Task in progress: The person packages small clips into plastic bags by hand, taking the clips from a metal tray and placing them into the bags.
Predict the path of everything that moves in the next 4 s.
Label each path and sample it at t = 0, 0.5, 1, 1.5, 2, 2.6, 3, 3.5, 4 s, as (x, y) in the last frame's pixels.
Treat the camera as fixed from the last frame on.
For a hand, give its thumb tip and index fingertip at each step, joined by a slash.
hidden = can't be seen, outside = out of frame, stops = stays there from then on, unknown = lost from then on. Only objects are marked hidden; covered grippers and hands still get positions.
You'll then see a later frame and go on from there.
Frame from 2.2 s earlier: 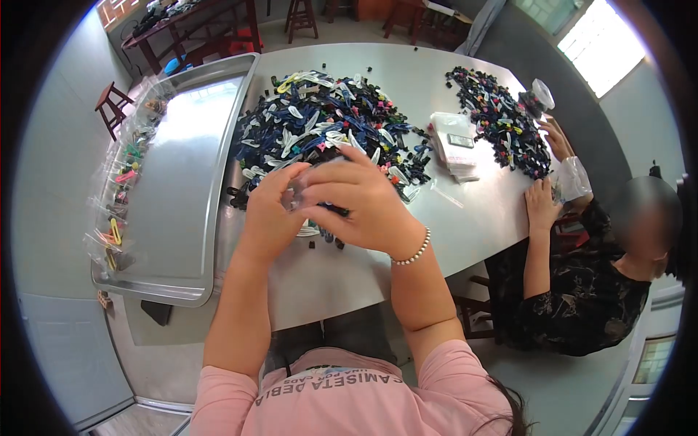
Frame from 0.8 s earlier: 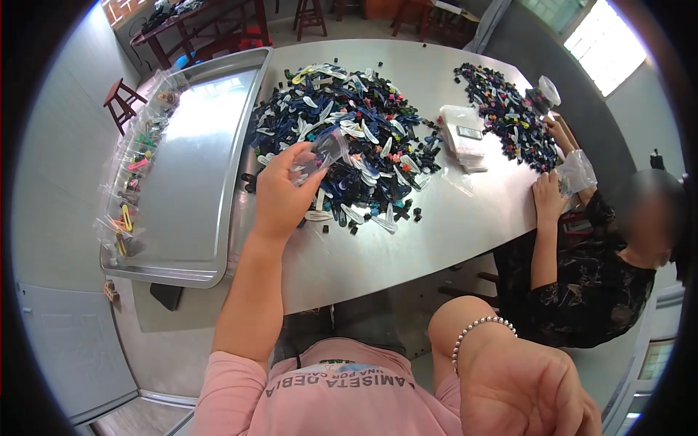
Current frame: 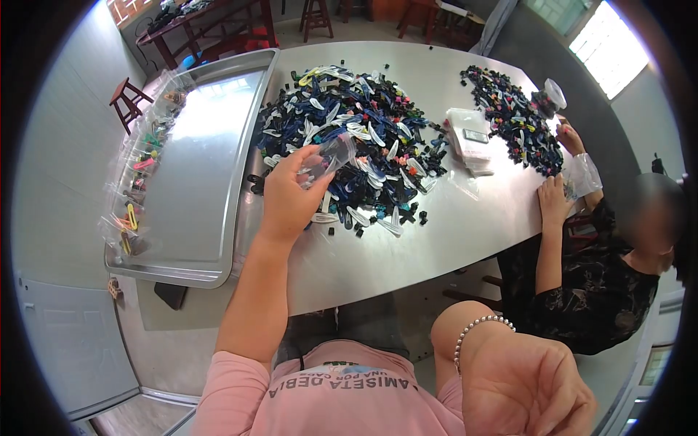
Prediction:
small clear plastic bag: (327, 159) (328, 160) (332, 161) (333, 162) (328, 158) (325, 158) (323, 154) (311, 153) (312, 158)
left hand: (330, 175)/(318, 148) (329, 177)/(319, 149) (333, 178)/(322, 151) (335, 179)/(323, 151) (329, 175)/(316, 150) (327, 176)/(315, 150) (326, 174)/(311, 150) (319, 170)/(303, 148) (320, 172)/(303, 150)
right hand: outside (333, 421)/outside (295, 374)/(277, 400) (282, 332)/(262, 328) (316, 264)/(307, 229) (383, 215)/(408, 183) (370, 171)/(381, 139) (359, 122)/(357, 100) (393, 118)/(383, 110)

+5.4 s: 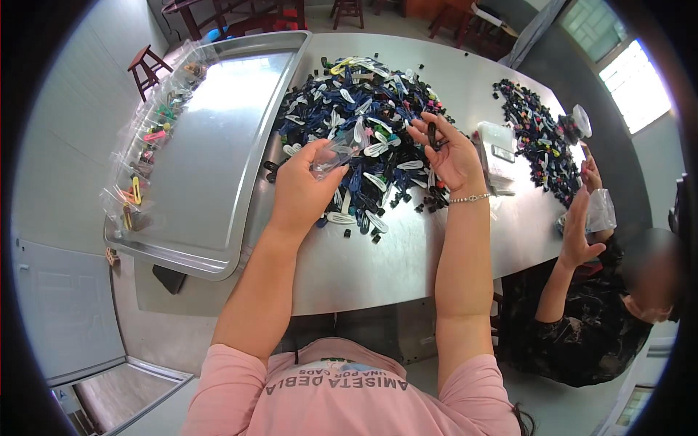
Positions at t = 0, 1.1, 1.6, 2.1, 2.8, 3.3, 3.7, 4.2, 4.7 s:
small clear plastic bag: (337, 154) (337, 154) (342, 154) (355, 163) (348, 164) (343, 162) (347, 163) (347, 161) (334, 145)
long black hair clip: (432, 135) (454, 141) (428, 137) (406, 140) (361, 163) (344, 167) (345, 167) (343, 163) (325, 157)
right hand: (442, 118)/(424, 115) (431, 133)/(433, 136) (407, 138)/(414, 139) (411, 122)/(401, 115) (368, 138)/(364, 135) (361, 147)/(360, 144) (367, 147)/(369, 147) (367, 146)/(367, 146) (459, 160)/(468, 162)

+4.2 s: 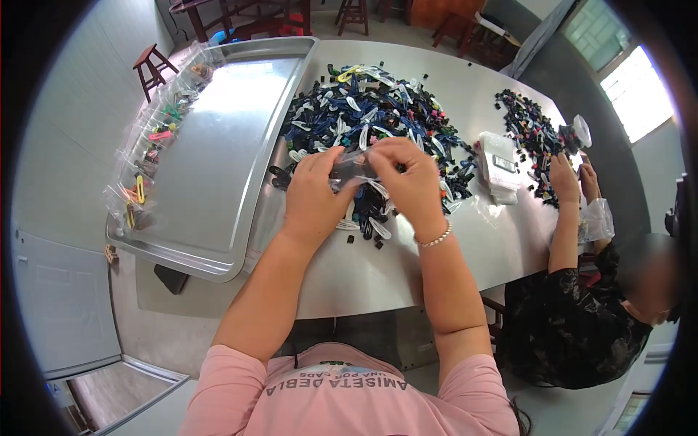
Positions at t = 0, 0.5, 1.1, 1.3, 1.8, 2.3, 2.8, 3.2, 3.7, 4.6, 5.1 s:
small clear plastic bag: (352, 168) (340, 152) (342, 159) (357, 165) (367, 172) (367, 178) (368, 168) (367, 170) (377, 161) (155, 155) (152, 159)
long black hair clip: (349, 170) (331, 163) (335, 167) (346, 170) (359, 174) (359, 180) (353, 177) (366, 196) (269, 176) (160, 160) hidden
bunch of small yellow and pink clips: hidden hidden (437, 148) (432, 150) (426, 149) (401, 157) (369, 169) (365, 182) (378, 169) (156, 157) hidden
left hand: (354, 182)/(341, 149) (346, 167)/(327, 144) (349, 172)/(332, 146) (354, 180)/(340, 151) (359, 187)/(347, 157) (361, 190)/(347, 157) (367, 184)/(347, 151) (349, 166)/(380, 168) (367, 179)/(363, 166) (147, 152)/(147, 156) (171, 152)/(151, 134)
right hand: (373, 154)/(373, 154) (461, 170)/(470, 171) (438, 135)/(429, 144) (449, 129)/(424, 135) (440, 131)/(421, 134) (416, 135)/(391, 137) (410, 147)/(406, 127) (382, 164)/(371, 158) (390, 155)/(383, 157) (379, 170)/(368, 167) (361, 188)/(356, 176)

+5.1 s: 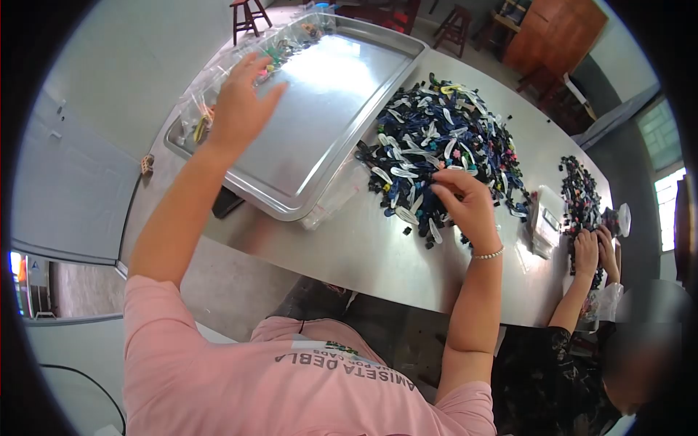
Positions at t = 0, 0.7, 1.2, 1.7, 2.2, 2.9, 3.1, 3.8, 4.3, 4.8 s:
small clear plastic bag: hidden hidden (347, 179) (433, 169) (435, 162) (437, 165) (452, 168) (452, 190) (441, 193) (445, 189)
left hand: (282, 85)/(267, 61) (354, 194)/(352, 167) (365, 202)/(371, 179) (442, 185)/(448, 130) (435, 165)/(440, 166) (444, 188)/(444, 184) (440, 190)/(444, 185) (445, 194)/(446, 191) (447, 199)/(453, 185) (438, 194)/(453, 167)
right hand: (436, 189)/(435, 177) (435, 198)/(434, 186) (435, 198)/(435, 181) (459, 176)/(455, 175) (460, 176)/(465, 164) (455, 184)/(455, 163) (447, 192)/(448, 180) (461, 196)/(466, 192) (459, 200)/(462, 194) (452, 213)/(450, 197)

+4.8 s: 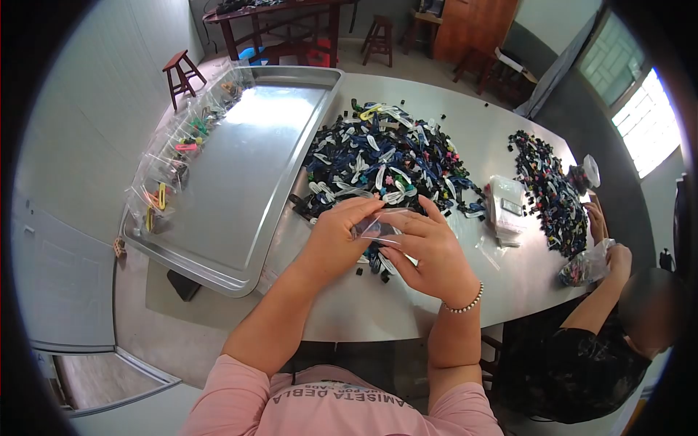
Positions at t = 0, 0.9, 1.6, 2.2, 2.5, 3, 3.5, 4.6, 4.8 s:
left hand: (374, 232)/(382, 200) (371, 243)/(377, 214) (366, 231)/(356, 199) (370, 232)/(359, 201) (369, 232)/(360, 202) (366, 233)/(357, 205) (368, 231)/(359, 209) unknown
right hand: (388, 251)/(380, 237) (380, 266)/(371, 246) (445, 210)/(449, 199) (428, 211)/(434, 193) (441, 195)/(440, 185) (451, 182)/(438, 181) (440, 184)/(436, 180) (446, 178)/(432, 175) (462, 177)/(429, 171)

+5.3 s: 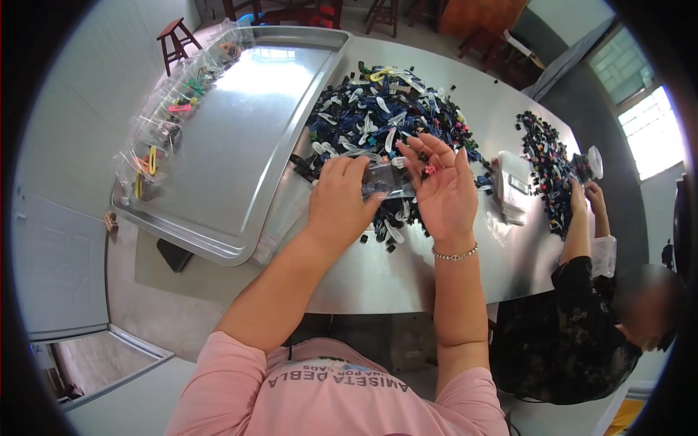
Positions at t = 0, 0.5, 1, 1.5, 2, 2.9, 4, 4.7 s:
small clear plastic bag: (388, 181) (389, 180) (387, 173) (385, 174) (387, 174) (387, 172) (159, 175) (128, 199)
bunch of small black and pink clips: (426, 167) (370, 182) (363, 172) (361, 174) (360, 175) (363, 173) hidden hidden
left hand: (378, 198)/(366, 163) (379, 197)/(367, 163) (381, 188)/(364, 156) (376, 190)/(363, 156) (375, 190)/(364, 156) (381, 190)/(368, 155) (145, 155)/(139, 148) (246, 243)/(244, 222)
right hand: (464, 149)/(424, 134) (462, 150)/(434, 135) (428, 164)/(437, 176) (425, 174)/(427, 176) (422, 172)/(424, 173) (436, 157)/(428, 150) (434, 155)/(426, 153) (424, 160)/(417, 157)

